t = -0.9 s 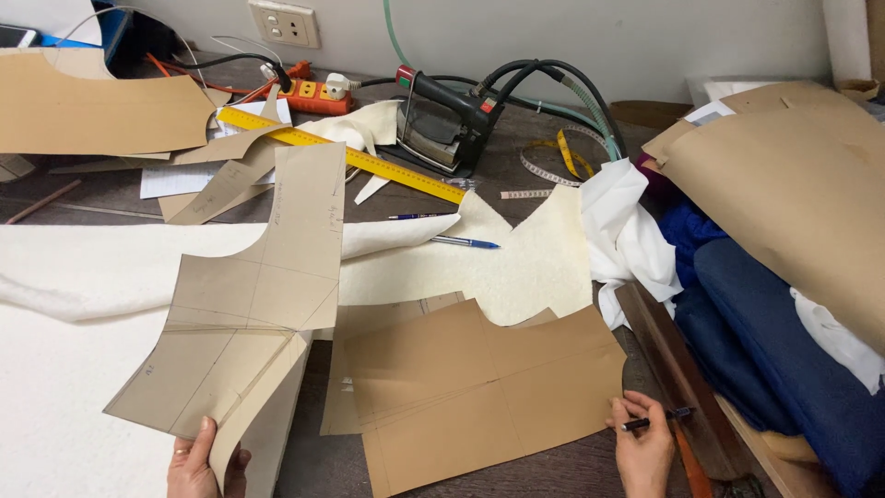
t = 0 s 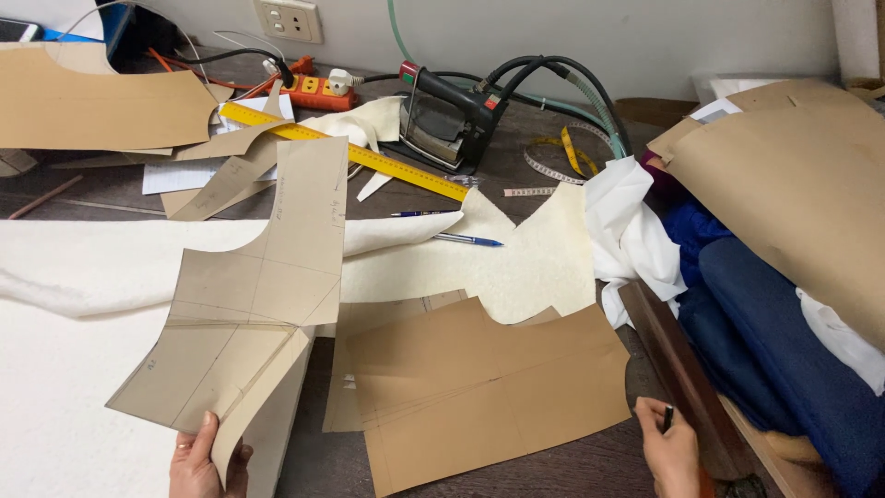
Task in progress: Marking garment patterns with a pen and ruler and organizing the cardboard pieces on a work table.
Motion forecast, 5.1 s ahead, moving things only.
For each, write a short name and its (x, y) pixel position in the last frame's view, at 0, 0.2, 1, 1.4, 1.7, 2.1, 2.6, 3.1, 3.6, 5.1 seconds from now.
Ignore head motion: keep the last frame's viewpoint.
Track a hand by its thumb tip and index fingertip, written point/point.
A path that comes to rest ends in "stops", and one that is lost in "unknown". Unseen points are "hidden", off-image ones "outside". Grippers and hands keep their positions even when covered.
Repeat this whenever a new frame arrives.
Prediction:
beige cardboard bodice pattern with pencil lines: (250, 299) (250, 299) (255, 299) (257, 300) (260, 302) (262, 306) (253, 306) (252, 307) (258, 302) (330, 315)
brown cardboard pattern piece: (485, 386) (485, 386) (483, 388) (478, 391) (472, 391) (473, 391) (476, 362) (476, 367) (467, 377) (470, 376)
black pen: (666, 418) (669, 418) (658, 418) (648, 421) (636, 427) (636, 430) (644, 426) (639, 425) (647, 419) (642, 415)
left hand: (210, 410)/(210, 413) (211, 411)/(205, 410) (215, 412)/(212, 418) (218, 412)/(216, 418) (220, 414)/(217, 415) (215, 414)/(216, 422) (212, 418)/(214, 418) (210, 418)/(208, 409) (215, 412)/(217, 406) (245, 409)/(240, 391)
right hand: (641, 403)/(640, 404) (641, 402)/(647, 405) (626, 404)/(629, 403) (613, 401)/(616, 428) (594, 420)/(623, 440) (595, 426)/(631, 438) (602, 418)/(622, 436) (604, 434)/(602, 405) (613, 406)/(606, 405) (608, 396)/(593, 399)

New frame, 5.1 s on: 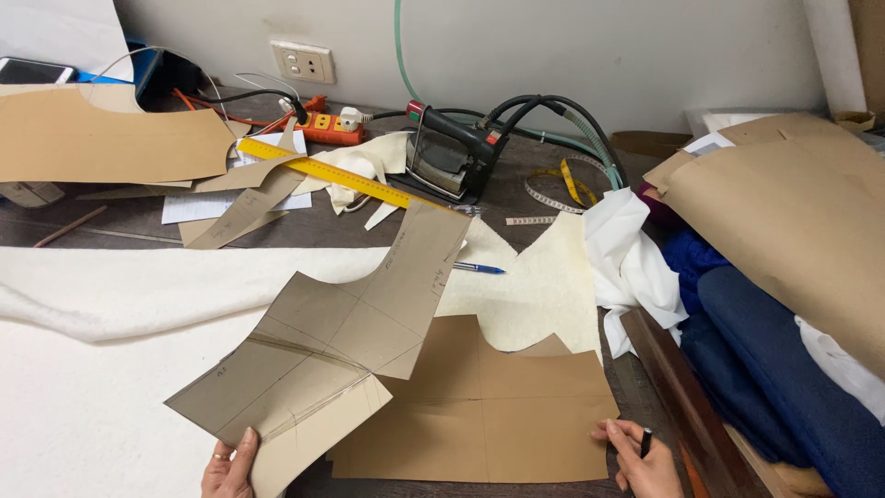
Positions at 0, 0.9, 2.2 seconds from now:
beige cardboard bodice pattern with pencil lines: (336, 340) (337, 337) (298, 311)
left hand: (251, 433)/(246, 415) (254, 431)/(254, 424) (265, 434)/(235, 397)
right hand: (611, 423)/(596, 426) (621, 437)/(620, 448) (599, 446)/(607, 458)

